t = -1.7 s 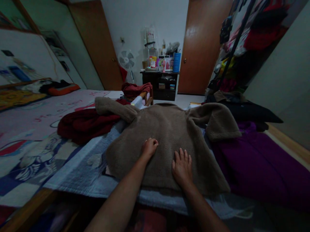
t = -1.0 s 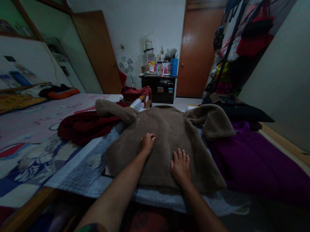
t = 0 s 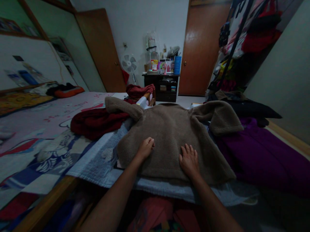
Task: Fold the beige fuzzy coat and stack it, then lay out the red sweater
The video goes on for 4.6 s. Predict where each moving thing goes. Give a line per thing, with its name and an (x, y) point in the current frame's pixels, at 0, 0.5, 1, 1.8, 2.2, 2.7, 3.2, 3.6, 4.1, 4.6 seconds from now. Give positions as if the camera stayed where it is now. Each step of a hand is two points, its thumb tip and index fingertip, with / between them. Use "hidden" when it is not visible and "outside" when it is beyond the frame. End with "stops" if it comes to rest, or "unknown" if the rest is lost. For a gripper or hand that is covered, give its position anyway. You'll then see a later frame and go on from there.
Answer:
left hand: (153, 139)/(154, 145) (154, 144)/(153, 149) (154, 146)/(153, 144) (167, 168)/(170, 167) (169, 160)/(169, 163) (167, 180)/(171, 162) (163, 159)/(167, 155) (165, 152)/(168, 148) (166, 170)/(169, 166) (169, 179)/(169, 171)
right hand: (181, 155)/(182, 147) (181, 155)/(182, 147) (181, 155)/(182, 148) (178, 173)/(175, 166) (177, 173)/(176, 165) (181, 170)/(177, 161) (181, 168)/(181, 164) (177, 174)/(174, 174) (172, 179)/(170, 178) (181, 176)/(177, 170)

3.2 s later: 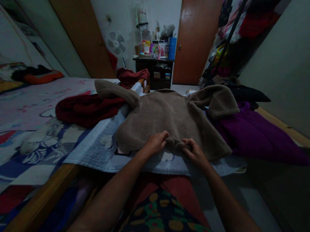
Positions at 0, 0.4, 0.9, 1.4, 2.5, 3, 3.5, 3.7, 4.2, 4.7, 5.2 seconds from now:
left hand: (165, 142)/(169, 139) (167, 136)/(170, 131) (169, 152)/(172, 148) (172, 160)/(172, 153) (163, 158)/(170, 152) (167, 151)/(170, 148) (168, 156)/(171, 152) (170, 162)/(172, 152) (172, 157)/(179, 152) (168, 157)/(174, 156) (167, 158)/(174, 157)
right hand: (183, 149)/(182, 145) (179, 154)/(177, 155) (175, 159)/(172, 159) (183, 156)/(180, 151) (177, 160)/(176, 152) (175, 161)/(175, 159) (172, 161)/(172, 160) (182, 159)/(178, 154) (197, 151)/(191, 143) (213, 146)/(204, 140) (216, 149)/(217, 149)

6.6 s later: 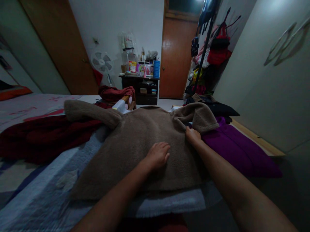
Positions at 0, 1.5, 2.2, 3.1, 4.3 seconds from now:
left hand: (169, 155)/(171, 149) (184, 150)/(183, 142) (197, 171)/(188, 154) (103, 158)/(99, 152) (88, 175)/(95, 161)
right hand: (188, 131)/(187, 131) (190, 149)/(190, 135) (200, 158)/(193, 142) (150, 158)/(152, 148) (150, 158)/(151, 148)

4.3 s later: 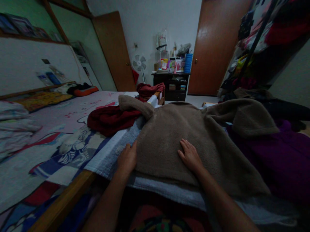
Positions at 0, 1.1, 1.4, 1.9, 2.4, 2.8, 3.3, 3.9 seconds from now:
left hand: (132, 150)/(136, 141) (177, 142)/(176, 141) (183, 127)/(184, 125) (183, 125)/(183, 121) (183, 126)/(184, 122) (181, 124)/(183, 124) (181, 124)/(182, 122) (183, 125)/(182, 121)
right hand: (179, 151)/(180, 142) (182, 135)/(183, 129) (183, 135)/(183, 129) (191, 135)/(189, 131) (190, 131)/(188, 132) (184, 121)/(180, 118) (183, 121)/(184, 118) (189, 122)/(193, 119)

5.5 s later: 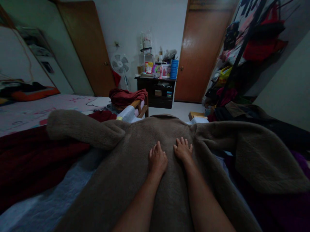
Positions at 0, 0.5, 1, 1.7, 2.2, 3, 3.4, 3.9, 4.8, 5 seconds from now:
left hand: (162, 153)/(160, 142) (162, 152)/(161, 143) (162, 152)/(160, 142) (164, 152)/(163, 145) (164, 152)/(163, 145) (165, 154)/(164, 145) (158, 148)/(156, 140) (145, 140)/(138, 134) (155, 144)/(155, 137) (159, 138)/(159, 133)
right hand: (174, 145)/(177, 139) (172, 146)/(172, 137) (165, 147)/(165, 139) (174, 144)/(177, 138) (174, 143)/(176, 136) (166, 147)/(163, 140) stops

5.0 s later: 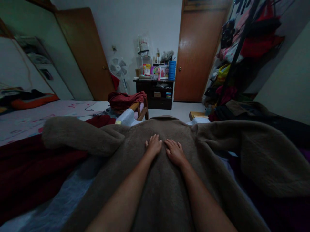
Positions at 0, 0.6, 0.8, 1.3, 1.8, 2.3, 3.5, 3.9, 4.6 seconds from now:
beige fuzzy coat: (162, 162) (162, 162) (162, 162) (162, 162) (162, 162) (162, 159) (161, 158) stops
left hand: (160, 140)/(159, 135) (165, 140)/(164, 134) (167, 141)/(165, 134) stops
right hand: (167, 149)/(164, 142) (173, 147)/(177, 140) (174, 146)/(178, 140) (174, 134)/(173, 131) (174, 128)/(177, 124) (182, 123)/(181, 124) (179, 125)/(182, 124) (179, 125)/(183, 124) (175, 127)/(182, 124)

